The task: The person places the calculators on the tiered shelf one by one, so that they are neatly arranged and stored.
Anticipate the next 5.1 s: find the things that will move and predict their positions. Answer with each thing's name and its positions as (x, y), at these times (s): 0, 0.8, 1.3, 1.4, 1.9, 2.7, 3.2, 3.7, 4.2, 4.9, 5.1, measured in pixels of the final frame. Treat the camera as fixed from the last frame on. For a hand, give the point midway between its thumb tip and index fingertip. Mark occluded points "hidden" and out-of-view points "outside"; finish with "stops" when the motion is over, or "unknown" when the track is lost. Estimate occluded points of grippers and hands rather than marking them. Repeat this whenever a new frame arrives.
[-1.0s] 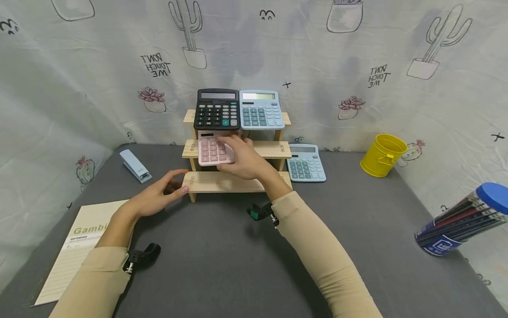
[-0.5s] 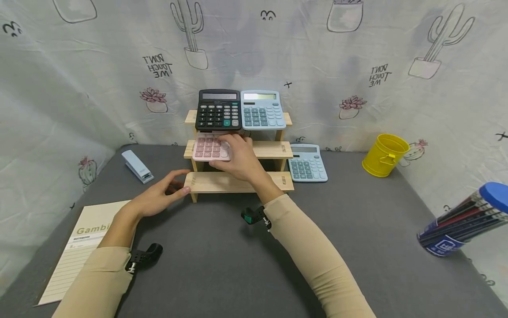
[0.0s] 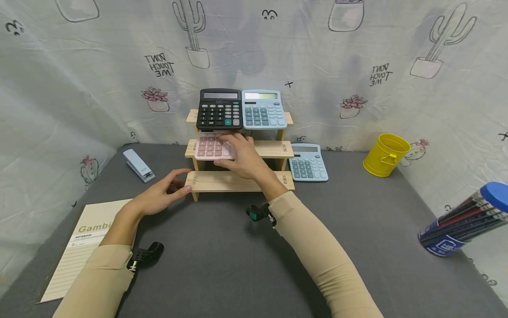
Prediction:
right hand: (213, 150) (246, 145) (266, 140) (266, 140) (266, 141) (268, 140) (285, 142) (300, 145) (301, 150) (293, 159) (293, 161)

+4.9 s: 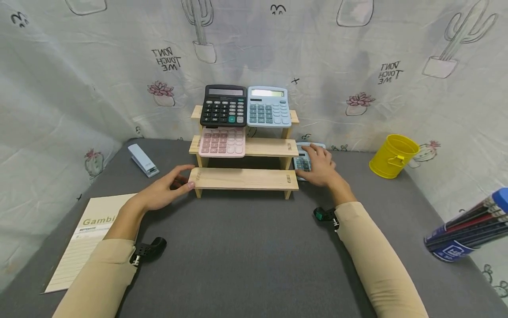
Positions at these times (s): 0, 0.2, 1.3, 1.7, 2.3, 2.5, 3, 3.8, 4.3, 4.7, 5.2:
light blue calculator: (312, 162) (311, 161) (311, 159) (315, 157) (326, 146) (325, 146) (316, 152) (289, 158) (276, 156) (273, 150) (270, 148)
right hand: (298, 158) (298, 159) (304, 158) (310, 156) (317, 147) (317, 148) (307, 156) (282, 167) (269, 165) (262, 160) (262, 159)

